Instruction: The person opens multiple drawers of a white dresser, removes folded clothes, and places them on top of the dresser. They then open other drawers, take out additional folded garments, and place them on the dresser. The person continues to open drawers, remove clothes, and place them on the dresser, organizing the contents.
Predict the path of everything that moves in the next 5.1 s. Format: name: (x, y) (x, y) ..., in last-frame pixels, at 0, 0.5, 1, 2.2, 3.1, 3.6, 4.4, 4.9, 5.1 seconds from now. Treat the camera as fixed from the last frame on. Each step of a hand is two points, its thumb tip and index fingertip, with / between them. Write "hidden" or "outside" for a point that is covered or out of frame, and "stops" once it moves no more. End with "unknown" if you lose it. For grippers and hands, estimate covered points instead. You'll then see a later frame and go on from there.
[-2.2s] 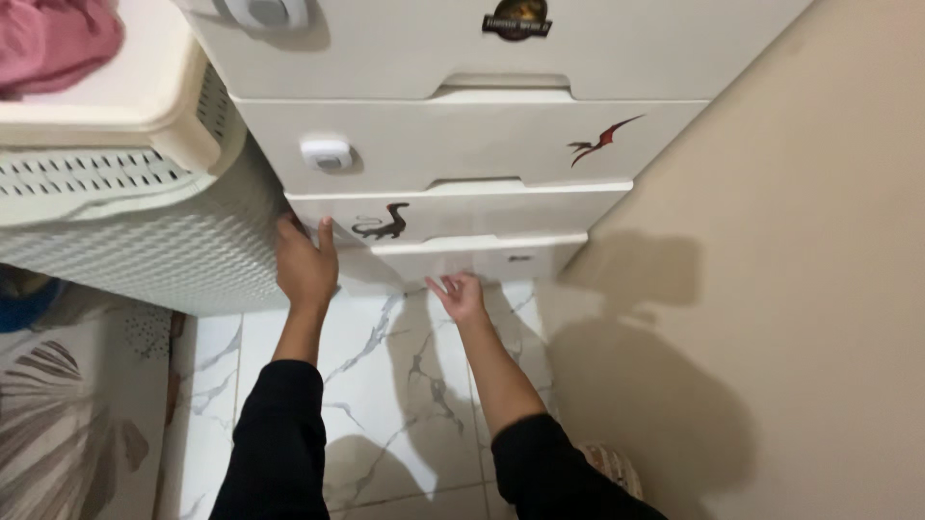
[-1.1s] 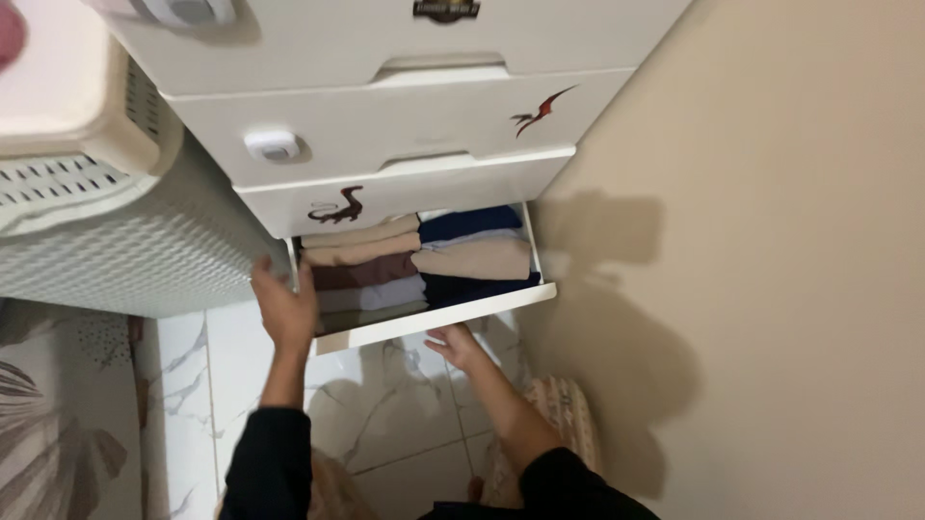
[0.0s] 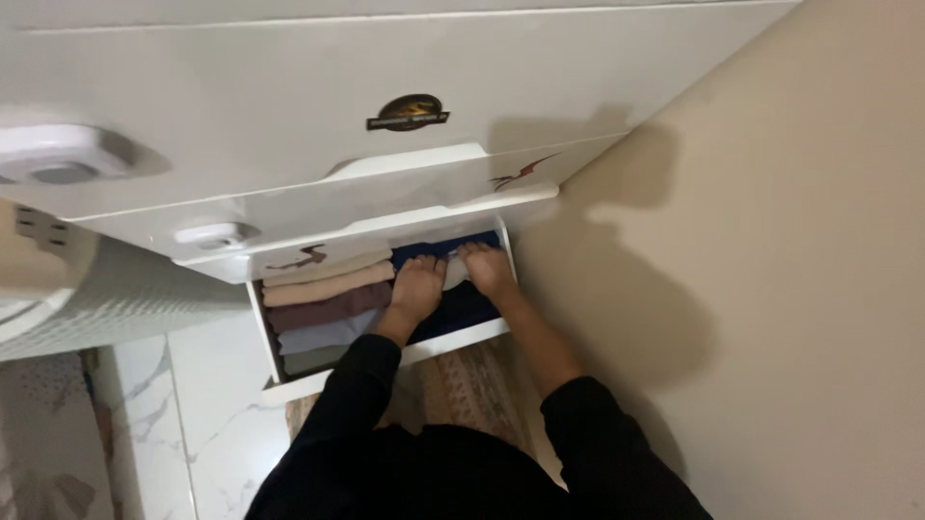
large folded navy garment: (455, 319) (455, 319) (455, 319) (455, 319) (449, 325) (445, 330) (469, 290) (370, 380) (348, 409)
left hand: (437, 278)/(441, 265) (458, 263)/(456, 257) (449, 246)/(460, 224) (445, 273)/(476, 236) (435, 313)/(464, 242) (428, 302)/(470, 244) (417, 278)/(427, 258) (336, 325)/(376, 304) (307, 346)/(360, 312)
right hand: (472, 266)/(463, 247) (489, 291)/(464, 273) (488, 275)/(469, 264) (485, 328)/(451, 279) (474, 322)/(464, 305) (467, 320)/(455, 316) (483, 294)/(465, 265) (417, 334)/(393, 285) (412, 337)/(403, 283)

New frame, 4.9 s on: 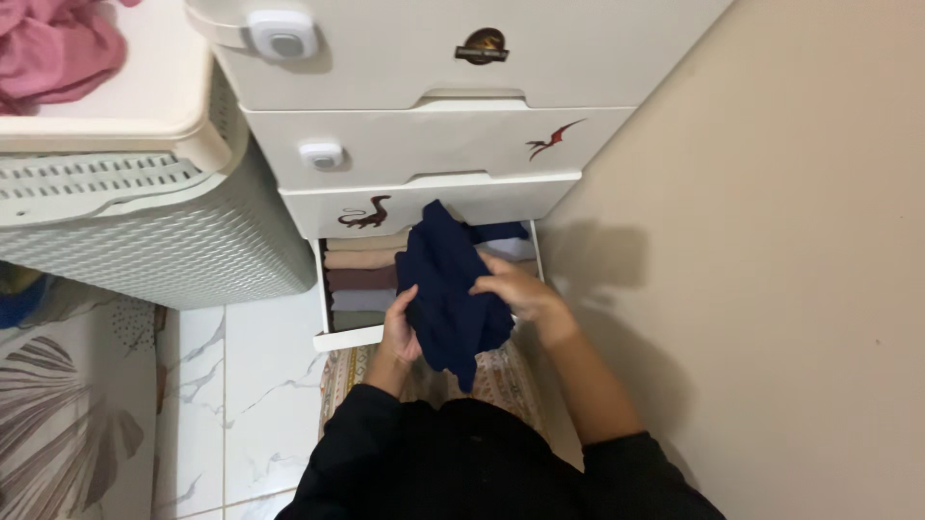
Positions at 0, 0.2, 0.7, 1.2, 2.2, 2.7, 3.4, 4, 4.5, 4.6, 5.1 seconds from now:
large folded navy garment: (451, 293) (438, 300) (409, 297) (413, 284) (411, 286) (384, 291) (337, 316) (335, 320) (335, 326) (334, 325) (320, 319)
folded charcoal black garment: (473, 322) (473, 322) (473, 322) (473, 322) (473, 322) (473, 322) (473, 324) (475, 310) (474, 303) (472, 298) (462, 206)
left hand: (413, 284)/(442, 274) (394, 291)/(433, 272) (396, 299)/(426, 282) (409, 310)/(437, 301) (388, 308)/(415, 286) (346, 333)/(362, 302) (298, 368)/(307, 334) (299, 373)/(307, 338) (300, 378)/(309, 345) (299, 377)/(308, 344) (290, 369)/(303, 336)
right hand: (476, 291)/(456, 258) (475, 286)/(466, 252) (424, 314)/(421, 283) (405, 335)/(398, 299) (470, 328)/(464, 314) (492, 307)/(478, 302) (494, 321)/(486, 302) (499, 314)/(496, 294) (492, 324)/(482, 306) (495, 325)/(484, 305) (459, 312)/(466, 257)

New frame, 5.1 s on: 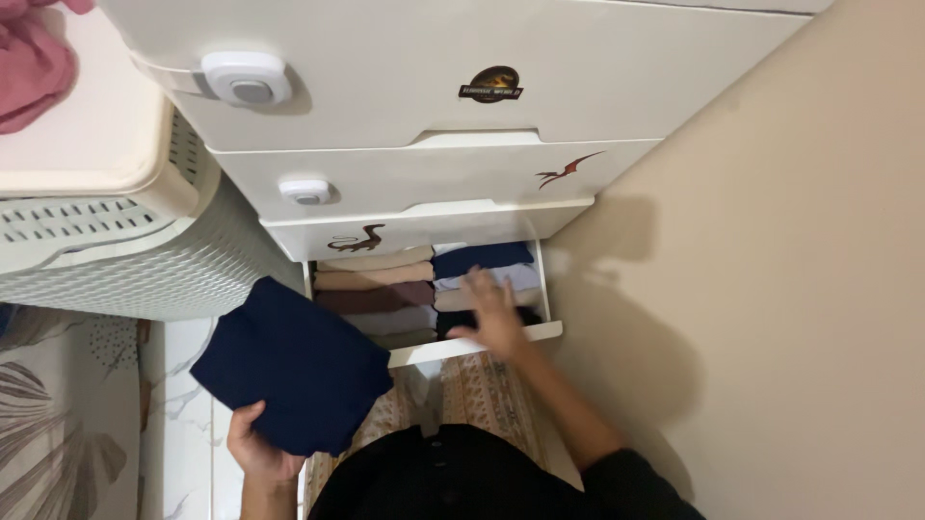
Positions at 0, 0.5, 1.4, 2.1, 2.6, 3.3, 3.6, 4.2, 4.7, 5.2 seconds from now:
white drawer with small dark sticker: (434, 351) (425, 308) (414, 272) (420, 278) hidden hidden hidden hidden hidden hidden
white drawer with long-necked dinosaur sticker: (431, 231) (431, 231) (431, 231) (427, 243) (440, 300) (442, 324) stops
large folded navy garment: (292, 368) (258, 388) (246, 403) (251, 392) (258, 374) (331, 347) (298, 347) (309, 346) (275, 304) (406, 289)
small folded navy garment: hidden hidden hidden hidden (460, 267) (460, 267) (460, 267) (463, 311) hidden hidden
left hand: (260, 403)/(276, 363) (226, 430)/(237, 383) (209, 445)/(222, 402) (214, 432)/(225, 393) (214, 419)/(220, 386) (292, 389)/(318, 348) (276, 399)/(298, 356) (314, 402)/(302, 352) (384, 353)/(365, 320) (480, 314)/(470, 276)
right hand: (450, 334)/(461, 276) (427, 318)/(432, 283) (341, 285)/(354, 270) (451, 241)/(438, 238) (441, 318)/(439, 308) (492, 305)/(468, 262) (490, 314)/(460, 257) (523, 262)/(503, 252) (372, 335)/(360, 267) (494, 411)/(467, 289)

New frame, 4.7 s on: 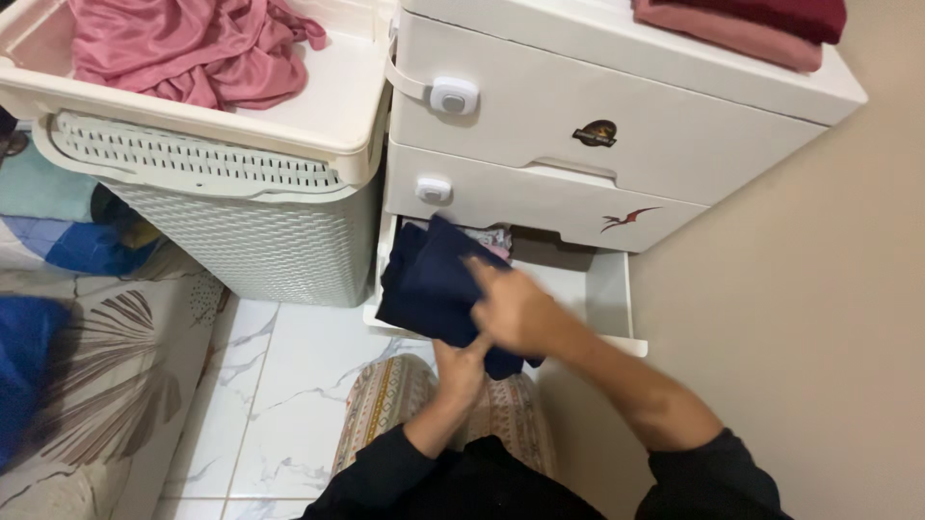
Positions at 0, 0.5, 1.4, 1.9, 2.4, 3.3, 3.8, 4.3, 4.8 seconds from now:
large folded navy garment: (408, 274) (510, 282) (551, 251) (555, 268) (539, 259) (546, 255) (544, 306) (547, 251) (548, 256)
small folded navy garment: (455, 289) (661, 281) (647, 208) (647, 235) (628, 236) (768, 165) (768, 165) hidden hidden
folded black cloth: hidden hidden hidden hidden (771, 46) outside (894, 104) (569, 285) (560, 290)
left hand: (483, 330)/(469, 304) (560, 320)/(552, 291) (580, 219)/(546, 248) (558, 253)/(558, 258) (534, 279)/(545, 268) (534, 282)/(546, 258) (540, 339)/(549, 304) (539, 263)/(558, 261) (539, 283)/(541, 268)
right hand: (488, 306)/(485, 255) (575, 386)/(573, 281) (589, 243)/(584, 221) (562, 308)/(550, 292) (557, 289)/(547, 267) (763, 12)/(770, 28) outside (590, 294)/(586, 269) (589, 295)/(582, 280)

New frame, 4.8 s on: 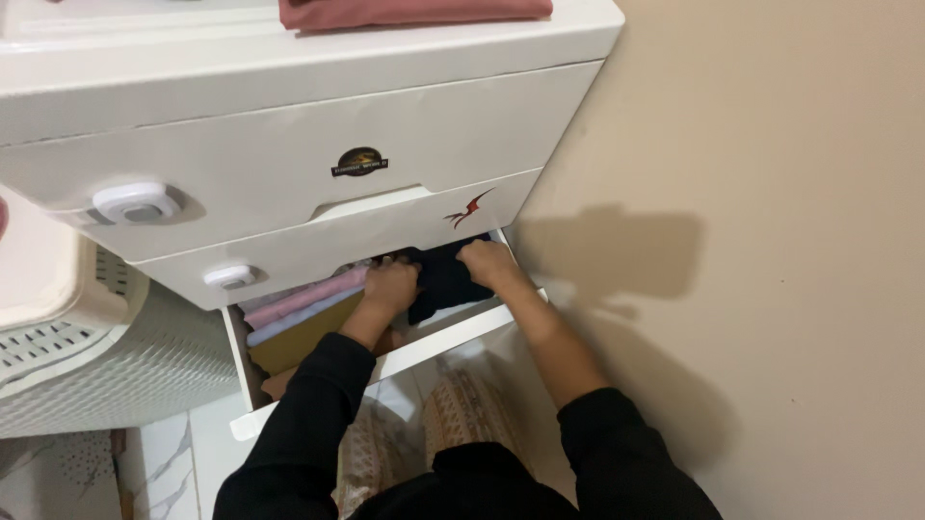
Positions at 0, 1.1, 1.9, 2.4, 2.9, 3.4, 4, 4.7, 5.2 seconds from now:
white drawer with small dark sticker: hidden hidden (326, 352) (326, 352) (326, 352) (364, 298) (366, 280) (406, 337) (404, 351)
white drawer with long-necked dinosaur sticker: (402, 360) (394, 320) (352, 288) (370, 270) stops
folded black cloth: (448, 280) (448, 252) hidden hidden hidden hidden hidden hidden hidden
left hand: (420, 290)/(415, 272) (403, 263)/(402, 249) (258, 315)/(189, 309) (192, 508)/outside (269, 423)/(251, 403) (281, 319)/(255, 310) (290, 311)/(245, 317) (349, 300)/(349, 271) (437, 317)/(440, 296)
right hand: (478, 273)/(466, 259) (401, 330)/(410, 286) (359, 276)/(379, 247) (416, 304)/(421, 288) (440, 275)/(478, 268) (464, 255)/(453, 260) (419, 266)/(405, 282) (430, 338)/(408, 336) (500, 314)/(490, 317)

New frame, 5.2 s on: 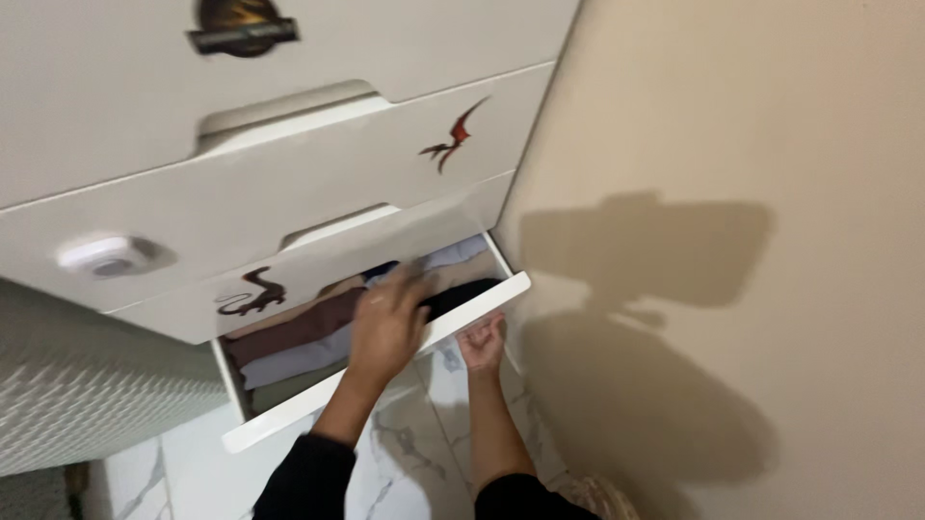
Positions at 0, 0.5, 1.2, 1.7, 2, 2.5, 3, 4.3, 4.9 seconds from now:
white drawer with small dark sticker: (390, 361) (383, 386) (401, 375) (400, 372) (396, 373) (368, 299) (361, 295) (378, 314) (374, 321)
left hand: (421, 311)/(423, 282) (511, 277)/(510, 268) (233, 471)/(228, 466) (268, 432)/(285, 391) (260, 437)/(277, 398) (238, 371)/(225, 381) (227, 348)/(233, 344) (249, 387)/(243, 379) (224, 410)/(245, 363)
right hand: (505, 309)/(493, 313) (501, 321)/(492, 310) (456, 327)/(441, 327) (445, 328)/(435, 342) (434, 332)/(434, 343) (452, 268)/(491, 244) (441, 253)/(483, 223) (477, 269)/(467, 261) (487, 270)/(478, 263)

